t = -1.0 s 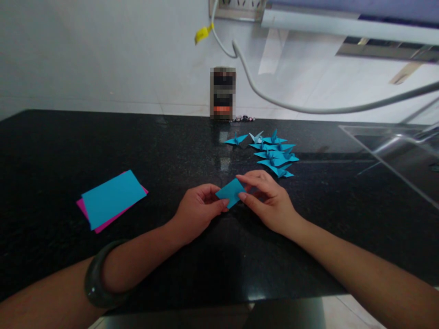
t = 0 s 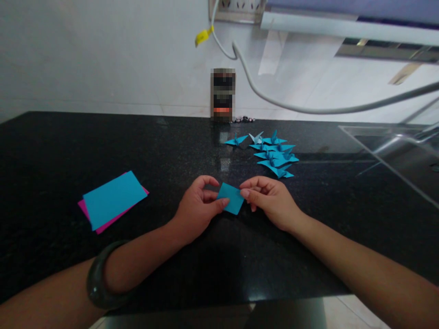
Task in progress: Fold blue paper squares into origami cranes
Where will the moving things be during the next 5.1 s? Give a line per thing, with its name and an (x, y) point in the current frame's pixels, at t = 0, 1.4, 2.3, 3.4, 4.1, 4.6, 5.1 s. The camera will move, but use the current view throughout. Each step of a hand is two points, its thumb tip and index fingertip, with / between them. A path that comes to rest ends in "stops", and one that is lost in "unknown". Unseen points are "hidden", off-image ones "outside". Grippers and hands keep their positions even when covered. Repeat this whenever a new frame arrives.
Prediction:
small folded blue paper square: (230, 198) (237, 206) (238, 207) (235, 208) stops
left hand: (231, 200)/(218, 187) (229, 220)/(228, 203) stops
right hand: (240, 192)/(241, 189) (254, 204)/(241, 204) (245, 203)/(243, 203) (243, 205)/(235, 201) (242, 211)/(235, 207) (241, 212)/(237, 212) (240, 213)/(237, 211)

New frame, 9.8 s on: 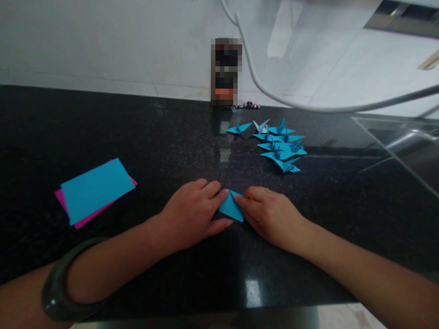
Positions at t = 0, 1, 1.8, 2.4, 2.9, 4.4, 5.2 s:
left hand: (228, 219)/(225, 197) (227, 219)/(227, 195) (229, 223)/(235, 203) (232, 223)/(227, 189) (231, 223)/(230, 195) (217, 210)/(215, 196) (208, 199)/(219, 199)
right hand: (242, 210)/(237, 204) (240, 217)/(235, 210) (246, 228)/(236, 217) (245, 229)/(236, 217) (239, 221)/(236, 205) (242, 220)/(241, 217) (239, 220)/(237, 211)

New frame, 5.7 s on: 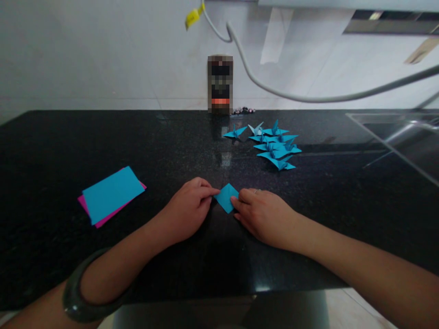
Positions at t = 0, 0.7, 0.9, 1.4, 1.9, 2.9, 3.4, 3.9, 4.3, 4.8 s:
left hand: (210, 196)/(221, 194) (224, 198)/(224, 192) (223, 196)/(223, 190) (226, 200)/(225, 197) (225, 203)/(226, 203) (223, 207)/(225, 205) (219, 211)/(228, 203) (220, 212)/(229, 203) (222, 210)/(230, 198) (214, 222)/(228, 198)

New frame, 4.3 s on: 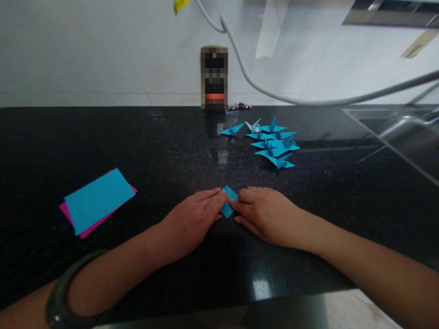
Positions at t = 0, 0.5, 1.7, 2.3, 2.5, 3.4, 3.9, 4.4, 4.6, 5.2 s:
left hand: (220, 214)/(229, 200) (212, 227)/(227, 200) (219, 246)/(227, 207) (223, 247)/(230, 207) (223, 249)/(230, 208) (224, 250)/(230, 208) (223, 249)/(229, 208) (221, 248)/(228, 209) (222, 249)/(229, 209) (227, 250)/(229, 211)
right hand: (236, 220)/(233, 210) (237, 219)/(235, 210) (238, 216)/(233, 210) (240, 212)/(234, 213) (239, 201)/(236, 208) (224, 192)/(233, 193) (223, 187)/(229, 186) (234, 188)/(239, 190) (232, 196)/(239, 193) (230, 197)/(240, 194)

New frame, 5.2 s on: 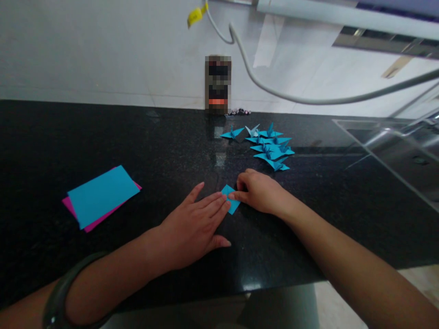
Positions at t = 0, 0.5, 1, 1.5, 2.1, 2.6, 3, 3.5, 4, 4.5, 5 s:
small folded blue paper square: (230, 199) (228, 199) (229, 200) (228, 201) (228, 200) (235, 183) (219, 195) (221, 196) (222, 198) (222, 201) (221, 203)
left hand: (230, 242)/(231, 208) (226, 236)/(227, 208) (226, 234)/(223, 204) (227, 240)/(225, 206) (231, 242)/(224, 205) (222, 206)/(226, 198) (224, 198)/(230, 194) (219, 190)/(222, 188) (217, 189)/(220, 188) (218, 191)/(220, 191) (218, 195)/(220, 191)
right hand: (231, 195)/(241, 193) (232, 196)/(240, 193) (232, 196)/(240, 192) (232, 196)/(241, 193) (233, 199)/(238, 194) (237, 186)/(235, 173) (225, 220)/(216, 181) (225, 195)/(228, 194) (229, 195)/(218, 185) (231, 203)/(214, 202) (229, 206)/(217, 206)

